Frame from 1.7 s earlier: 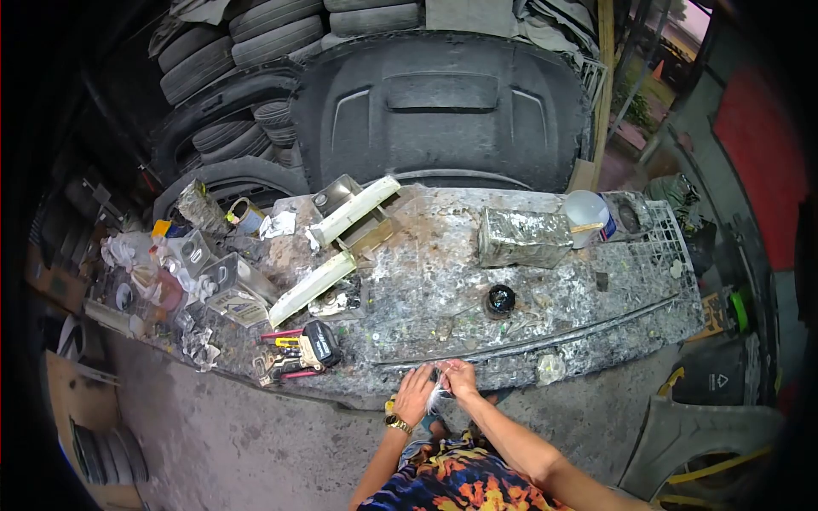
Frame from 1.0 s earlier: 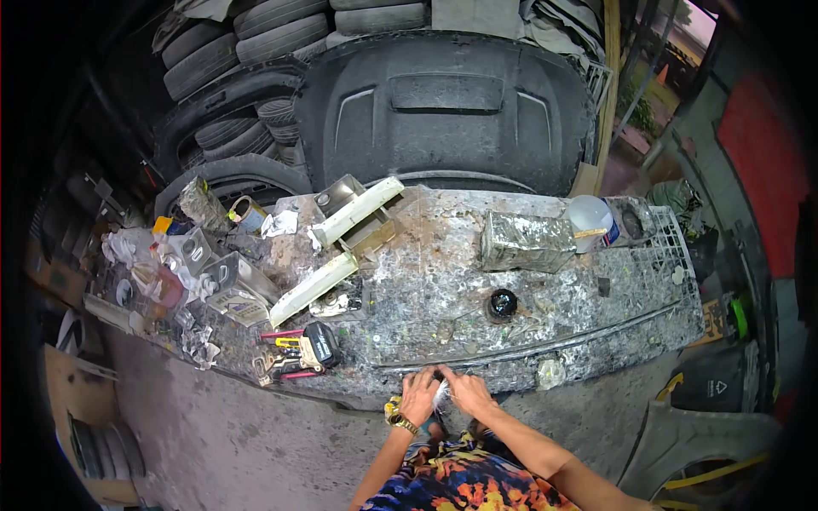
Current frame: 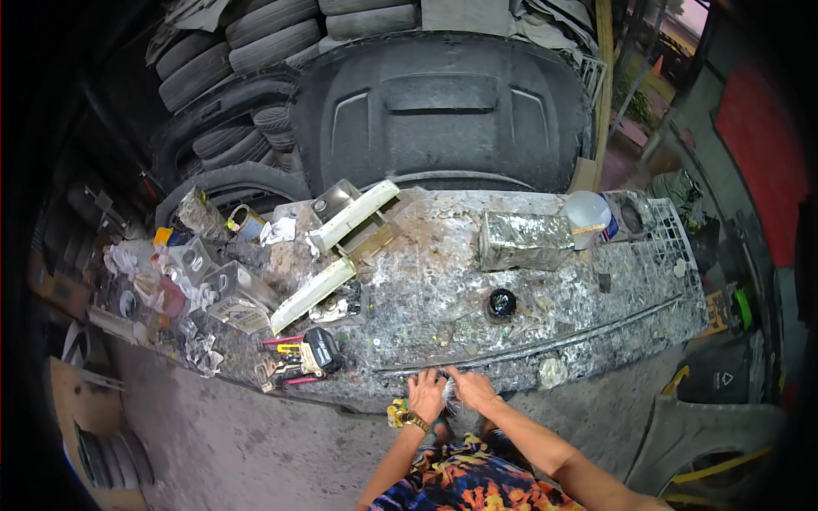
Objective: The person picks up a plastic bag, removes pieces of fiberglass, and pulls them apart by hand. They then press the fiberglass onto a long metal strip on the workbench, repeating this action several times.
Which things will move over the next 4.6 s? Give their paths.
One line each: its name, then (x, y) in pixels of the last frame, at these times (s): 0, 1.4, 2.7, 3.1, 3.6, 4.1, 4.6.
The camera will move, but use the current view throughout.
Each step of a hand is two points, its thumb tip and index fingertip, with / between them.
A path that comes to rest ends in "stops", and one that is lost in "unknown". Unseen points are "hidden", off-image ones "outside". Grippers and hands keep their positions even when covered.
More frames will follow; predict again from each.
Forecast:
bunch of white fiberglass strands: (447, 391) (404, 403) (460, 397) (466, 396) (463, 390) (451, 399) (442, 398)
left hand: (440, 391)/(443, 380) (382, 388)/(404, 384) (458, 392)/(458, 383) (460, 389)/(466, 375) (456, 387)/(457, 378) (440, 381)/(460, 381) (422, 379)/(442, 373)
right hand: (458, 385)/(449, 364) (447, 410)/(448, 414) (464, 361)/(463, 367) (475, 379)/(470, 363) (476, 381)/(467, 362) (467, 397)/(460, 398) (448, 404)/(450, 409)

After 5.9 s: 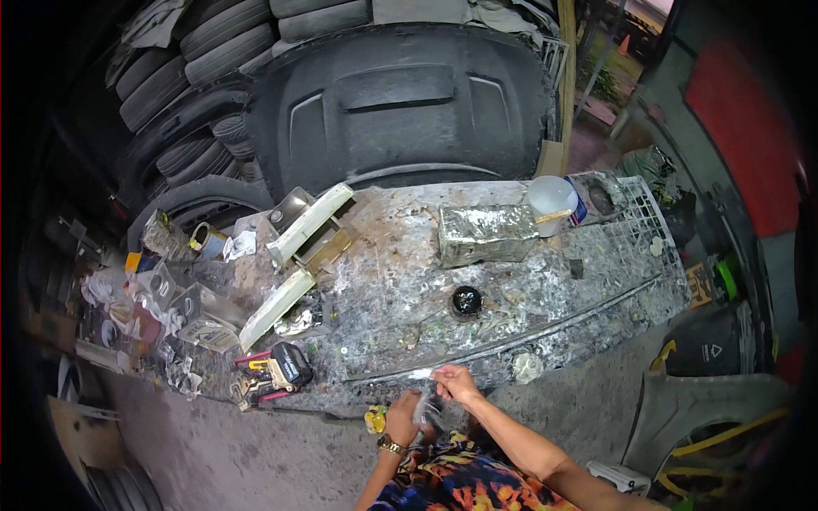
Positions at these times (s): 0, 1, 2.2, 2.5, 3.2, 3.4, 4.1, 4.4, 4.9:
bunch of white fiberglass strands: (426, 406) (439, 394) (404, 401) (405, 401) (378, 404) (376, 407) (439, 404) (455, 401) (460, 391)
left hand: (414, 399)/(414, 396) (429, 393)/(431, 383) (377, 385)/(399, 372) (388, 389)/(406, 381) (354, 387)/(368, 394) (352, 391)/(370, 394) (432, 397)/(431, 394) (445, 395)/(448, 385) (453, 383)/(454, 375)
right hand: (432, 372)/(433, 376) (449, 382)/(442, 364) (423, 414)/(424, 417) (422, 400)/(422, 403) (422, 411)/(424, 414) (434, 404)/(436, 408) (448, 365)/(450, 369) (454, 360)/(455, 365) (468, 375)/(461, 358)

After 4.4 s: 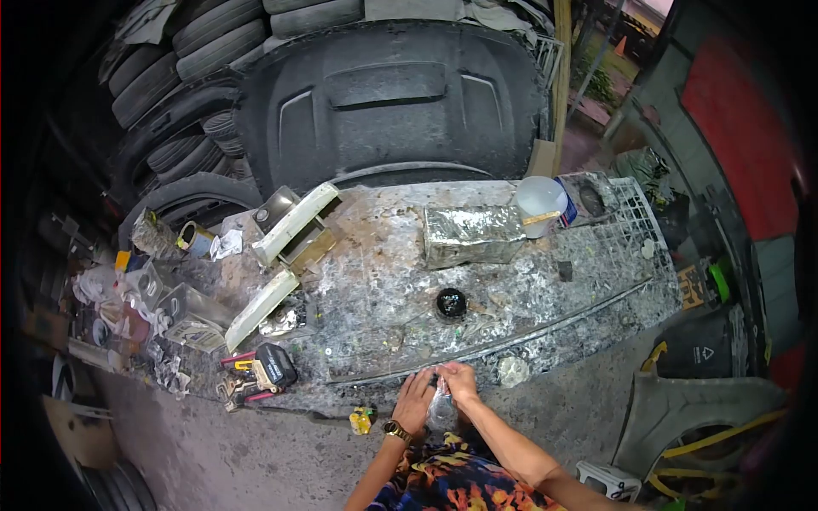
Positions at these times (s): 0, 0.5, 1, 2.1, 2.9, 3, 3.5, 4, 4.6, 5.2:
bunch of white fiberglass strands: (438, 405) (444, 395) (445, 394) (386, 396) (423, 405) (446, 403) (458, 390) (461, 388) (453, 386) (409, 384)
left hand: (427, 399)/(431, 389) (436, 387)/(437, 379) (434, 386)/(436, 378) (361, 383)/(382, 373) (426, 391)/(427, 388) (438, 396)/(439, 388) (448, 389)/(451, 377) (452, 383)/(453, 373) (446, 373)/(453, 364) (391, 367)/(411, 366)
right hand: (437, 363)/(438, 368) (451, 379)/(443, 362) (455, 379)/(444, 361) (430, 407)/(429, 409) (449, 363)/(451, 367) (452, 359)/(453, 364) (471, 366)/(469, 361) (469, 375)/(460, 357) (459, 388)/(453, 390) (469, 387)/(472, 391)

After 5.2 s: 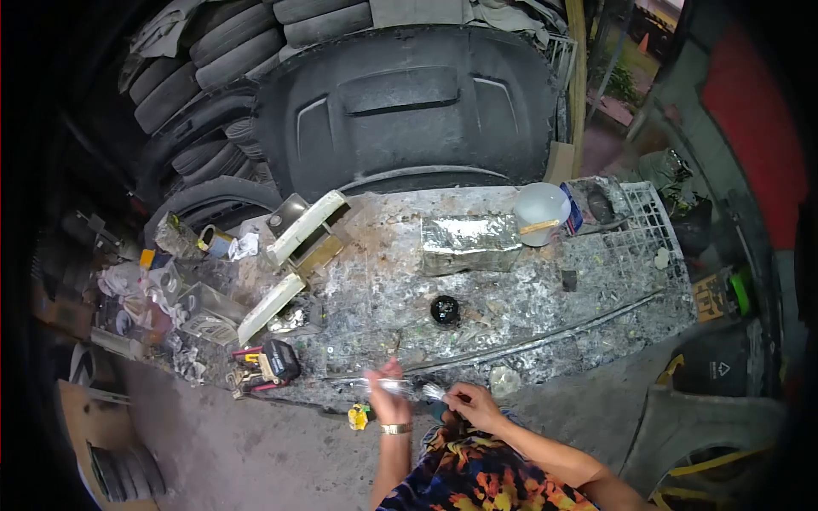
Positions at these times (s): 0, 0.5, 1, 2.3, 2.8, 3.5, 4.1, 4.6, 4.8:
bunch of white fiberglass strands: (390, 386) (416, 397) (458, 399) (453, 397) (444, 383) (427, 387) (436, 404) (468, 393) (471, 393)
left hand: (374, 369)/(393, 369) (402, 384)/(419, 391) (449, 390)/(454, 384) (449, 395)/(452, 384) (428, 369)/(452, 359) (421, 373)/(438, 378) (433, 384)/(436, 385) (462, 387)/(465, 381) (465, 388)/(468, 378)
right hand: (444, 394)/(448, 398) (447, 387)/(448, 393) (462, 361)/(462, 366) (483, 379)/(475, 365) (454, 390)/(453, 396) (455, 391)/(455, 397) (469, 367)/(470, 371) (479, 358)/(478, 362) (487, 370)/(485, 362)

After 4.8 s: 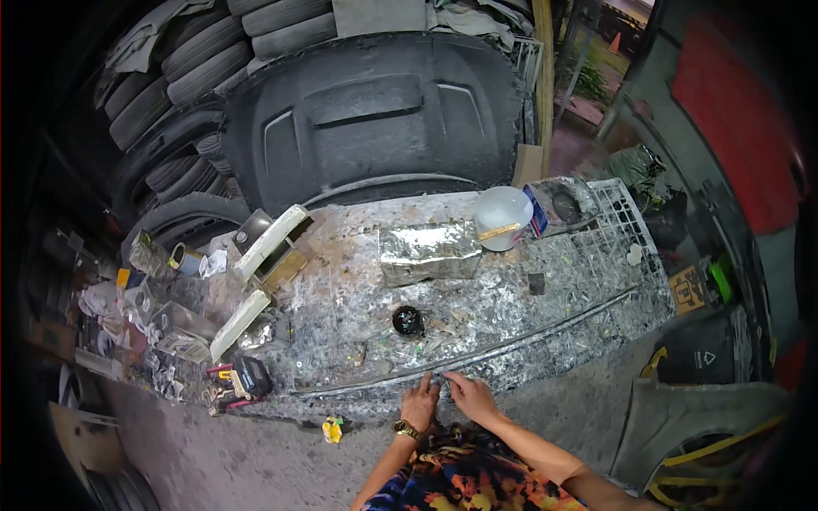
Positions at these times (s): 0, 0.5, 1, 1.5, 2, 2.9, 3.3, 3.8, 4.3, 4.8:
bunch of white fiberglass strands: (438, 402) (437, 401) (424, 397) (413, 388) (401, 393) (428, 399) (418, 390) (417, 390) (392, 385) (424, 399)
left hand: (432, 398)/(434, 388) (427, 395)/(430, 385) (411, 380)/(432, 376) (394, 370)/(415, 368) (372, 383)/(394, 382) (412, 385)/(430, 384) (401, 376)/(417, 377) (411, 378)/(425, 380) (378, 372)/(394, 378) (425, 387)/(430, 388)
right hand: (452, 380)/(449, 371) (452, 381)/(441, 367) (427, 395)/(424, 396) (421, 393)/(423, 396) (429, 392)/(431, 397) (440, 391)/(441, 395) (437, 397)/(439, 401) (428, 393)/(431, 396) (439, 389)/(440, 391) (445, 392)/(444, 394)

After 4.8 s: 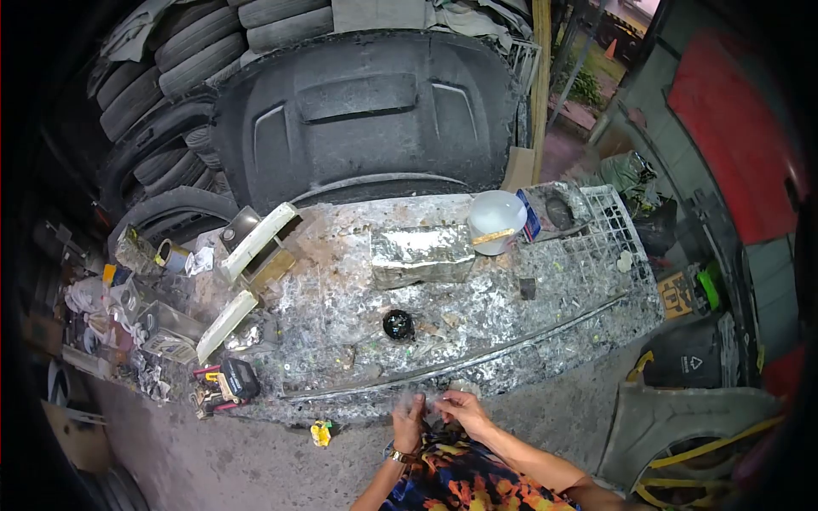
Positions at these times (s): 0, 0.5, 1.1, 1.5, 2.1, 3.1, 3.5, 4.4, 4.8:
bunch of white fiberglass strands: (417, 405) (445, 402) (453, 400) (451, 404) (455, 403) (420, 405) (424, 405) (468, 402) (438, 399)
left hand: (418, 393)/(422, 394) (438, 398)/(441, 389) (449, 394)/(454, 381) (448, 396)/(455, 381) (453, 395)/(458, 381) (426, 397)/(435, 393) (409, 384)/(431, 376) (447, 392)/(456, 382) (434, 388)/(442, 387)
right hand: (437, 398)/(436, 400) (446, 369)/(448, 377) (713, 294)/(712, 327) (719, 335)/(741, 338) (742, 344)/(754, 358) (555, 360)/(544, 356) (433, 399)/(429, 396) (479, 394)/(478, 395) (477, 376)/(478, 379)

